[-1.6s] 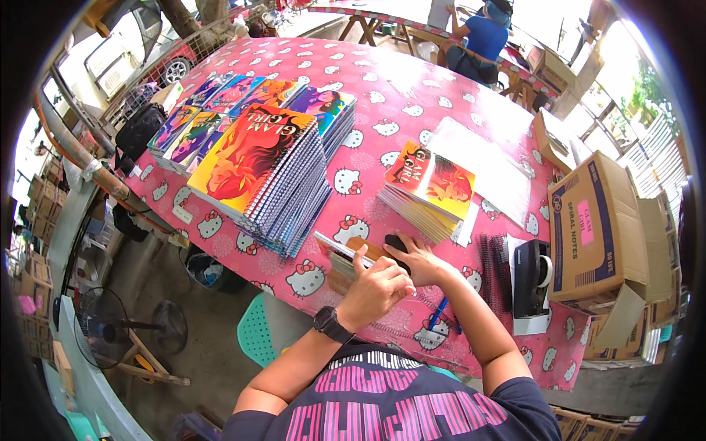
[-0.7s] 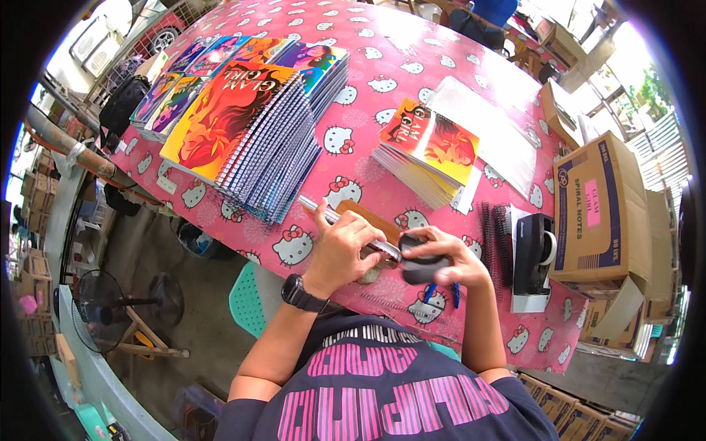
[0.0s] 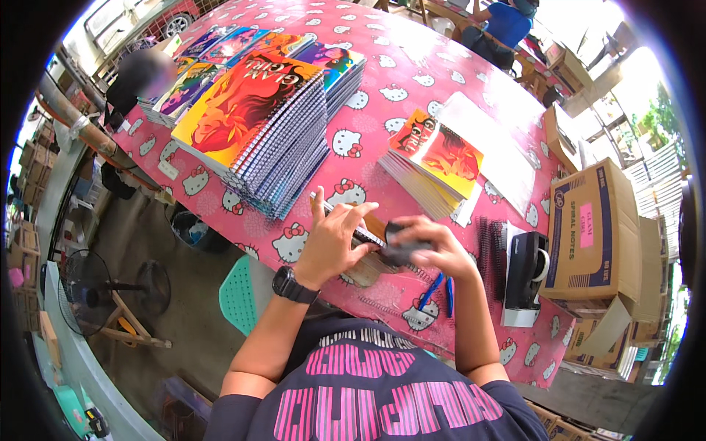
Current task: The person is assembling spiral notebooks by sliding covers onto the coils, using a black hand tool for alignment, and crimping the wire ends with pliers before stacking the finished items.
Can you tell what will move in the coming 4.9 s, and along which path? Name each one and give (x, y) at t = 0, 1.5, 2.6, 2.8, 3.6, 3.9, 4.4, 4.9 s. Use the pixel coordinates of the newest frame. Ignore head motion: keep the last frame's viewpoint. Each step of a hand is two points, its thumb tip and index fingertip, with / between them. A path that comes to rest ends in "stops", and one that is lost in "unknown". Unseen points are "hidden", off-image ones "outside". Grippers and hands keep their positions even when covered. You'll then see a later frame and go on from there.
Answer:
black rubber hand tool: (402, 245) (369, 203) (387, 209) stops
orange Glam Girl notebook: (362, 235) (371, 235) (372, 229) (337, 191) (248, 110) (238, 106) stops
wooden slotted stand: (364, 258) (364, 258) (364, 258) (364, 258) (364, 258) (364, 258) (364, 258) (363, 241)
black spiral coil: (406, 273) (375, 234) hidden hidden (279, 137) (271, 120) stops
black spiral coil: hidden hidden hidden hidden hidden hidden (418, 277) (472, 249)
left hand: (369, 249)/(372, 203) (328, 214)/(326, 193) (357, 214)/(329, 166) (309, 192)/(296, 134) (178, 123)/(186, 113) (150, 145)/(143, 134) (322, 212)/(325, 203) (390, 263)/(397, 249)
right hand: (419, 255)/(406, 240) (364, 216)/(356, 199) (388, 218)/(390, 202) (348, 160)/(360, 109) (317, 64)/(314, 56) (380, 282)/(373, 271) (420, 283)/(411, 265) (471, 253)/(472, 236)

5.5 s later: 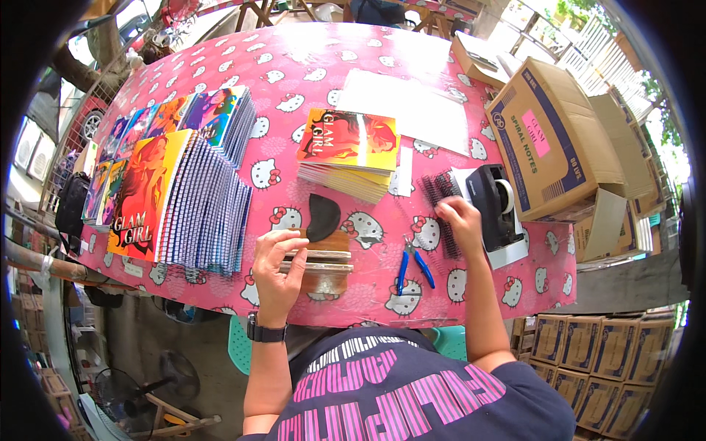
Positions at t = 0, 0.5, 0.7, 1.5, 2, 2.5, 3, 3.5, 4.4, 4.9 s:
black rubber hand tool: (322, 216) (322, 216) (322, 216) (322, 216) (322, 216) (322, 216) (322, 216) (323, 219) (395, 253) (390, 253)
orange Glam Girl notebook: (350, 139) (376, 141) (337, 183) (329, 242) (301, 254) (291, 255) (290, 257) (280, 261) stops
wooden slotted stand: (317, 263) (274, 288) stops
black spiral coil: hidden hidden hidden hidden hidden (389, 248) (385, 258) (383, 270) hidden hidden
left hand: (303, 251)/(303, 243) (267, 247)/(256, 229) (261, 223)/(222, 198) (252, 247)/(254, 235) (256, 244)/(238, 226) (365, 256)/(351, 241) (355, 268)/(356, 259) (365, 272)/(366, 265) (366, 272)/(366, 261) (351, 271)/(360, 265)
right hand: (443, 204)/(440, 205) (407, 148)/(417, 143) (395, 197)/(402, 184) (366, 263)/(365, 246) (391, 208)/(389, 201) (380, 252)/(373, 239) (374, 264)/(364, 252) (334, 237)/(313, 206) (422, 235)/(381, 245) (416, 244)/(381, 237)

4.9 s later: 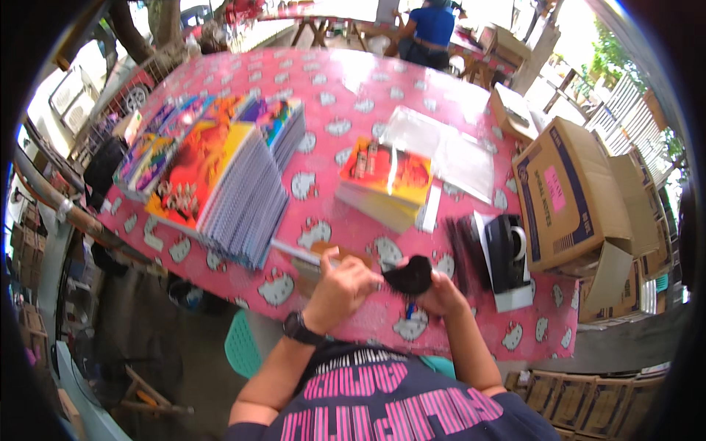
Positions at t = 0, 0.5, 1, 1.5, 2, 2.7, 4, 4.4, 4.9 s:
black rubber hand tool: (409, 276) (402, 256) (402, 256) (401, 260) (399, 268) (390, 286) (389, 258) (387, 272) (380, 271)
orange Glam Girl notebook: (314, 262) (320, 261) (316, 263) (316, 262) (327, 264) stops
black spiral coil: hidden (400, 290) (398, 289) (398, 292) (390, 291) hidden (378, 281) (384, 290) (411, 304)
left hand: (371, 286)/(381, 282) (373, 284)/(378, 275) (378, 292)/(381, 280) (384, 293)/(381, 280) (366, 289)/(362, 265) (366, 270)/(369, 259) (353, 285)/(354, 274) (359, 281)/(358, 267) (349, 279)/(348, 250)
right hand: (433, 271)/(402, 261) (398, 282)/(396, 267) (400, 273)/(398, 269) (399, 282)/(401, 251) (401, 277)/(392, 268) (395, 311)/(388, 279) (397, 279)/(390, 264) (401, 273)/(383, 268) (397, 272)/(377, 265)

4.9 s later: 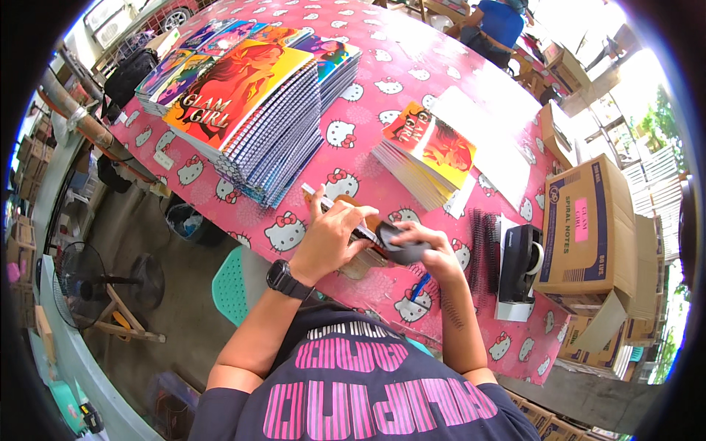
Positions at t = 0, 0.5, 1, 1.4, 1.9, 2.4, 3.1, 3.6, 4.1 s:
black rubber hand tool: (402, 244) (382, 231) (376, 250) (373, 259) (371, 259) (360, 239) (354, 216) (359, 220) (369, 213)
orange Glam Girl notebook: (349, 223) (347, 223) (351, 249) (349, 251) (343, 245) (350, 253) (354, 251) (363, 256) (354, 253)
wooden slotted stand: (355, 243) (355, 243) (335, 251) (338, 260) (338, 263) (335, 268) (339, 266) (347, 258) (347, 258)
black spiral coil: (425, 287) (410, 274) (371, 277) (369, 284) (371, 295) (359, 276) (361, 261) stops
left hand: (365, 243)/(373, 213) (341, 223)/(299, 172) (323, 214)/(322, 190) (308, 190)/(331, 207) (308, 191)/(327, 206) (312, 190)/(330, 207) (312, 193)/(327, 208) (332, 199)/(335, 193) (332, 208)/(331, 195)
right hand: (421, 249)/(399, 236) (401, 243)/(384, 228) (388, 260)/(369, 239) (386, 270)/(363, 248) (369, 269)/(369, 239) (358, 250)/(358, 224) (349, 221)/(349, 202) (349, 245)/(356, 191) (350, 246)/(359, 192)

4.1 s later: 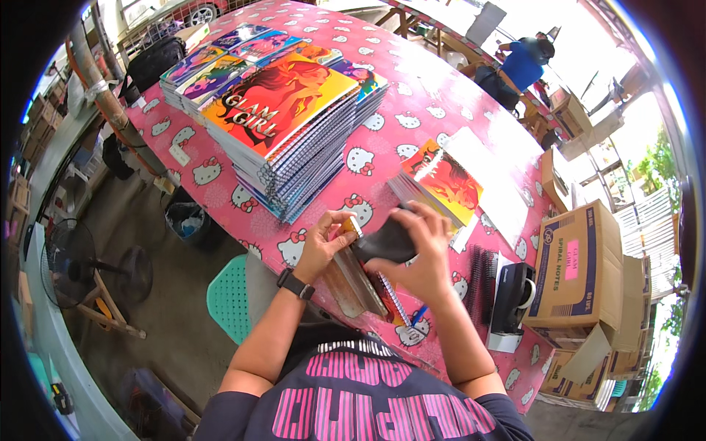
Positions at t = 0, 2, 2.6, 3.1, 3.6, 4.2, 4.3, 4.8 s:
black rubber hand tool: (386, 240) hidden (367, 221) stops
orange Glam Girl notebook: (375, 276) (398, 167) (280, 101) stops
orange Glam Girl notebook: (443, 181) (443, 181) (443, 181) (446, 182) (412, 225) (373, 265) (362, 258) (354, 250)
black spiral coil: (386, 282) hidden (311, 125) (320, 119) stops
left hand: (353, 231)/(352, 219) (330, 211)/(306, 167) (209, 95)/(226, 92) (145, 138)/(148, 121) (361, 196)/(357, 175) (335, 236)/(343, 220) (333, 222)/(335, 211) (323, 213)/(320, 200)
right hand: (370, 268)/(387, 220) (507, 132)/(490, 126) (349, 77)/(342, 75) (468, 197)/(488, 202) (450, 263)/(459, 264) (384, 301)/(411, 274) (371, 286)/(400, 260) (460, 286)/(475, 282)

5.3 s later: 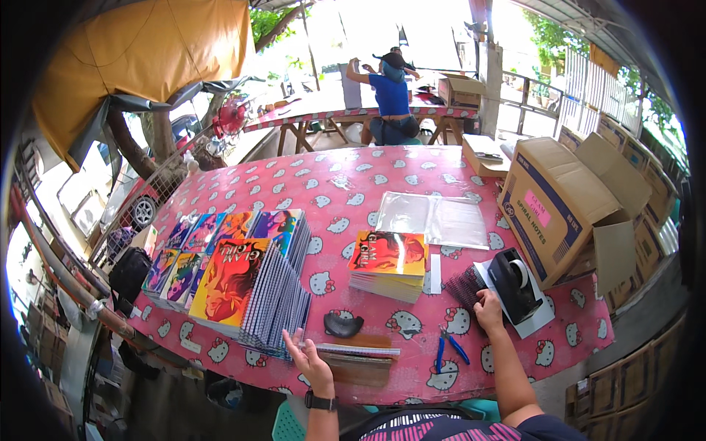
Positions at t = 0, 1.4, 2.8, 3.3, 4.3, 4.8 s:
black rubber hand tool: (343, 324) (343, 324) (366, 322) (388, 323) (393, 336) (381, 335)
black spiral coil: (472, 302) (416, 350) (418, 357) (411, 357) (397, 356) (388, 352)
left hand: (311, 340)/(289, 328) (400, 355)/(391, 332) (411, 343)/(403, 342) (407, 352)/(399, 342) (375, 361)/(359, 332) (377, 357)/(355, 329)
right hand: (478, 304)/(479, 296) (406, 354)/(400, 347) (376, 326)/(378, 305) (420, 304)/(388, 316) (404, 344)/(394, 336) (388, 337)/(388, 329)

